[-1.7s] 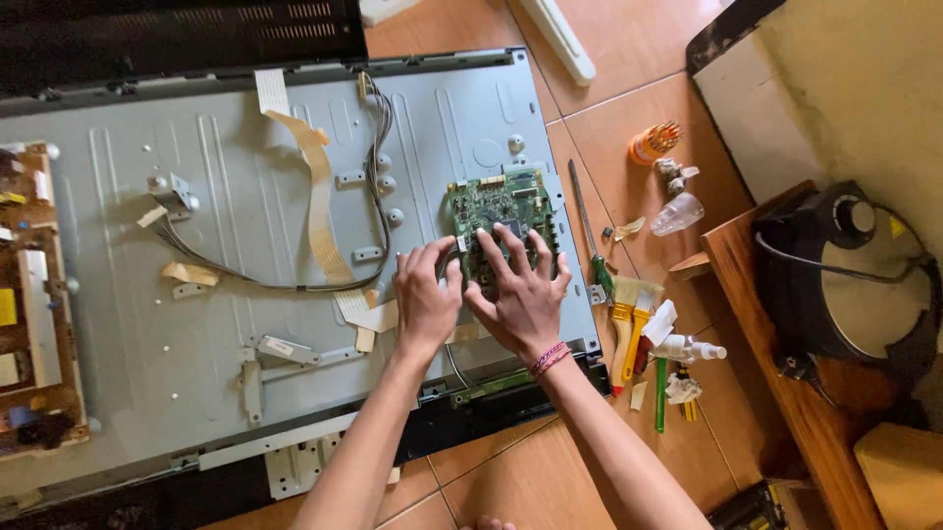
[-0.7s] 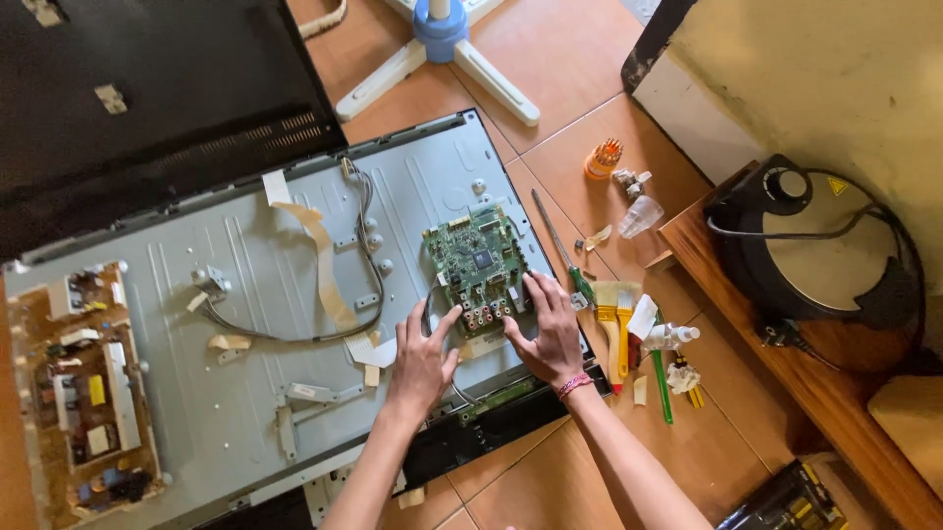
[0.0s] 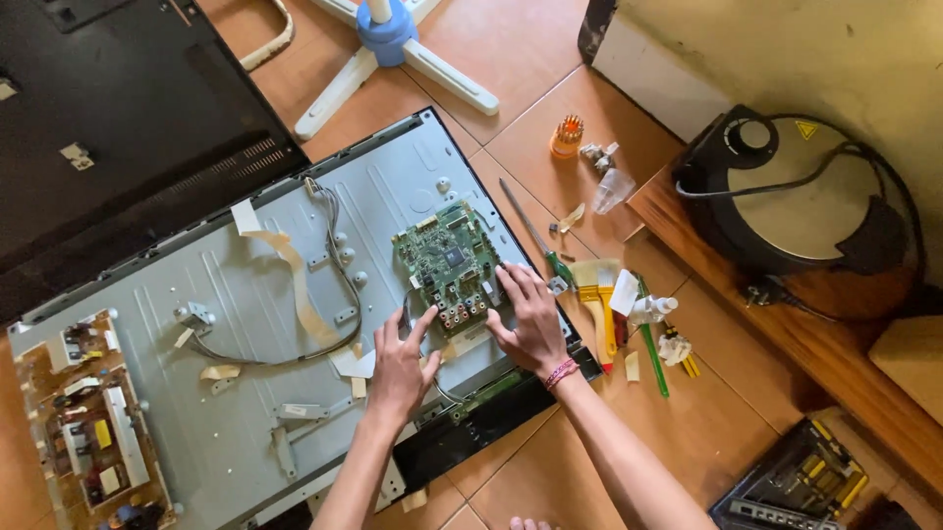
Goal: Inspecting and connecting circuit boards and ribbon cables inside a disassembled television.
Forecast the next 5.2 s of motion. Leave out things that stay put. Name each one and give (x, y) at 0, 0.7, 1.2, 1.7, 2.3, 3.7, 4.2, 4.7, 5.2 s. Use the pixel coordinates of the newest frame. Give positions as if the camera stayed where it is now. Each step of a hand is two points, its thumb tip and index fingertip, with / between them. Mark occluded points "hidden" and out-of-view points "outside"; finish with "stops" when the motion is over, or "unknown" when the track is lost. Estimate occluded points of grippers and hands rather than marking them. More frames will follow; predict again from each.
left hand: (435, 354)/(435, 306) (430, 352)/(430, 306) (428, 353)/(426, 305) (426, 344)/(424, 304) (422, 345)/(421, 306) (426, 336)/(420, 310) stops
right hand: (489, 310)/(493, 268) (521, 285)/(502, 255) (521, 284)/(496, 268) (515, 284)/(494, 262) (511, 284)/(493, 260) (509, 280)/(492, 263) (521, 277)/(499, 258) (519, 278)/(497, 262) (507, 282)/(493, 265)

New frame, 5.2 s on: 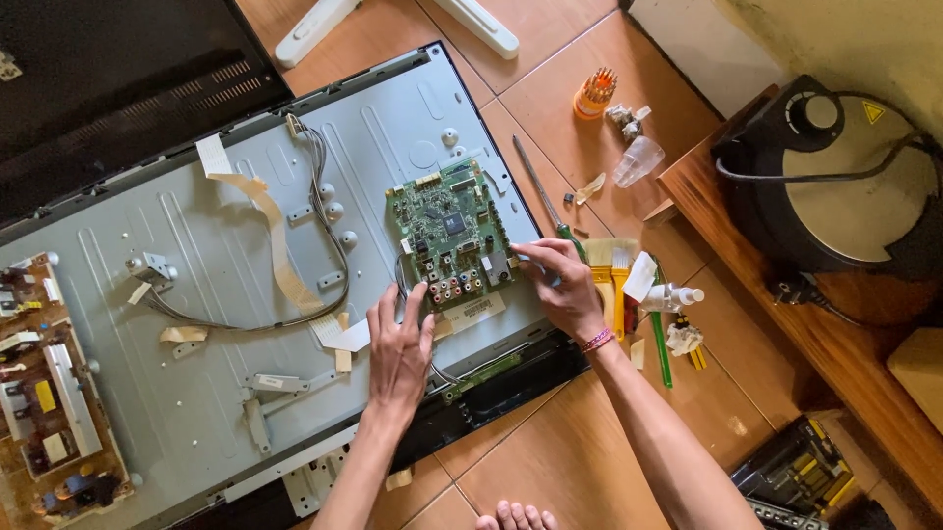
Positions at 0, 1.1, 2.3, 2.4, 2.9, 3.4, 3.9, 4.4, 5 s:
right hand: (524, 263)/(512, 245) (522, 265)/(514, 248) (519, 275)/(512, 258) (519, 275)/(511, 257) (545, 268)/(512, 255) stops

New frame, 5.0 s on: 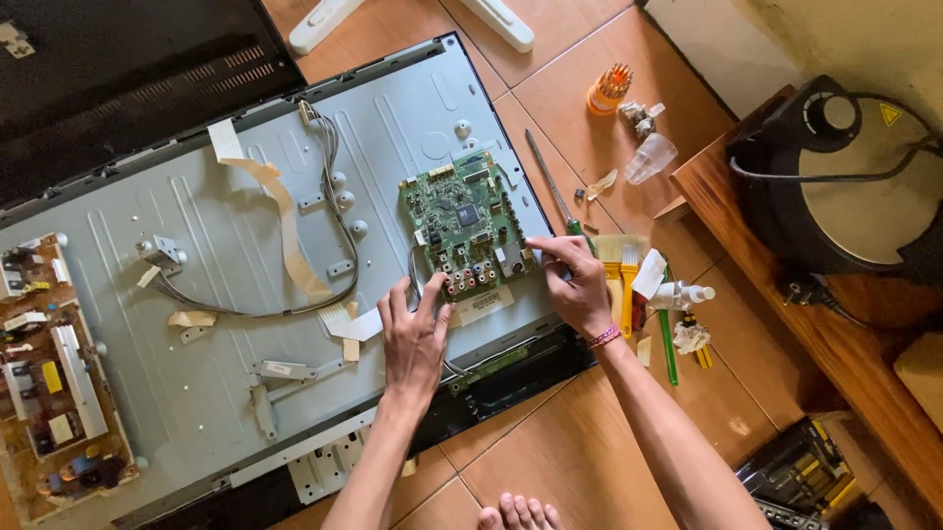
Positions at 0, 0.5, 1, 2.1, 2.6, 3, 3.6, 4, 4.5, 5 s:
right hand: (550, 257)/(524, 239) (528, 255)/(524, 238) (529, 254)/(525, 238) (527, 256)/(522, 243) (530, 252)/(523, 242) (534, 249)/(527, 239) (542, 248)/(530, 238) stops

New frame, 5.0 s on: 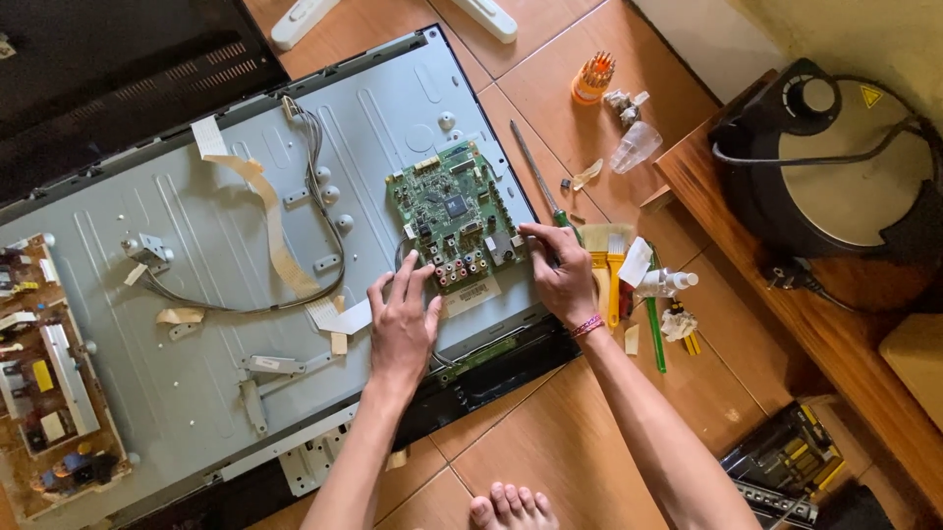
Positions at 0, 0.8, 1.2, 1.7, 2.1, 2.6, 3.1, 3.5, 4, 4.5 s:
green circuit board: (451, 215) (446, 217) (444, 222) (451, 227) (450, 231) (452, 249) (415, 253) stops
left hand: (437, 297)/(432, 268) (430, 300)/(424, 271) (402, 292)/(406, 257) (400, 291)/(401, 246) (409, 289)/(409, 241) (395, 317)/(399, 258) (197, 392)/(207, 352) (204, 440)/(193, 390) (215, 419)/(191, 386) (210, 421)/(182, 392)
right hand: (536, 242)/(520, 226) (526, 247)/(512, 229) (523, 251)/(511, 230) (509, 254)/(508, 229) (505, 264)/(502, 234) (514, 279)/(510, 254) (355, 324)/(334, 299) (238, 393)/(230, 368) (284, 394)/(290, 364) (302, 423)/(303, 381)

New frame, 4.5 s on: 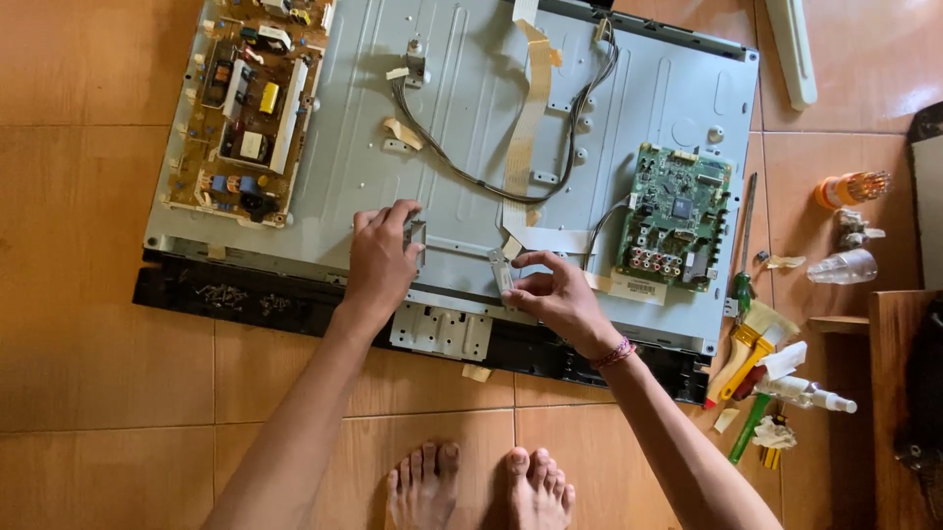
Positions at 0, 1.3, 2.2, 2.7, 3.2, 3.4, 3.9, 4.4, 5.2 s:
left hand: (419, 246)/(420, 208) (419, 245)/(420, 206) (418, 245)/(418, 206) (418, 246)/(419, 206) (416, 244)/(422, 210) (412, 238)/(419, 211) (398, 249)/(395, 226) stops
right hand: (506, 295)/(513, 262) (501, 282)/(498, 247) (494, 285)/(499, 251) (493, 284)/(494, 244) (493, 284)/(492, 249) (482, 268)/(480, 238) (412, 265)/(415, 245) (415, 267)/(417, 245) (420, 250)/(413, 225)

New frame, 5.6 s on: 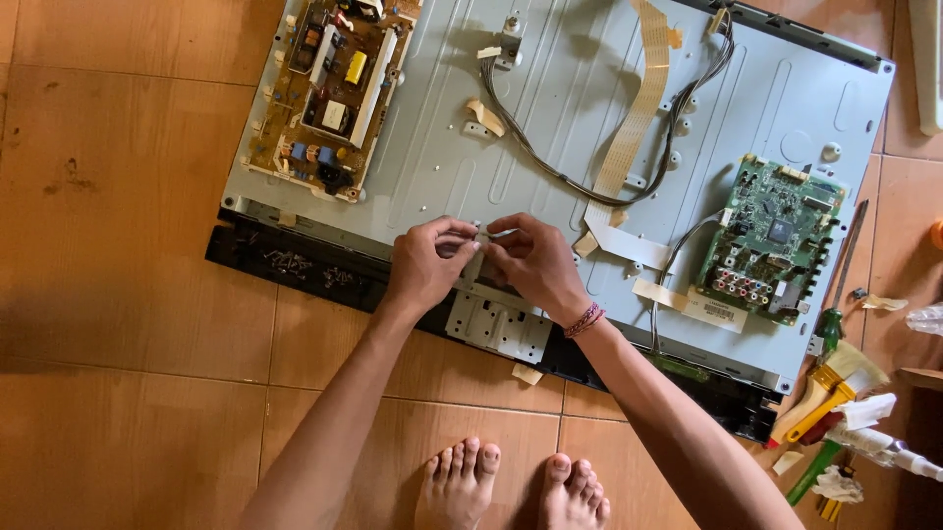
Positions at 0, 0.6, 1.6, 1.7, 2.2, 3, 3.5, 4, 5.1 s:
H-shaped metal bracket: (520, 256) (521, 256) (544, 278) (544, 284) (528, 297) (526, 278) stops
bunch of small screws: (289, 262) (289, 262) (289, 262) (289, 262) (289, 262) (289, 262) (289, 262) (289, 262) (288, 287)
left hand: (470, 246)/(478, 232) (470, 251)/(476, 235) (413, 322)/(416, 287) (408, 332)/(409, 293) (384, 314)/(395, 268) (274, 264)/(291, 231) (259, 253)/(288, 214) (258, 260)/(274, 234) (258, 244)/(309, 233)
right hand: (492, 248)/(489, 229) (496, 252)/(487, 234) (496, 260)/(503, 226) (496, 279)/(505, 234) (506, 337)/(518, 255) (514, 343)/(496, 253) (357, 297)/(349, 288) (373, 288)/(358, 278) (260, 294)/(257, 279)

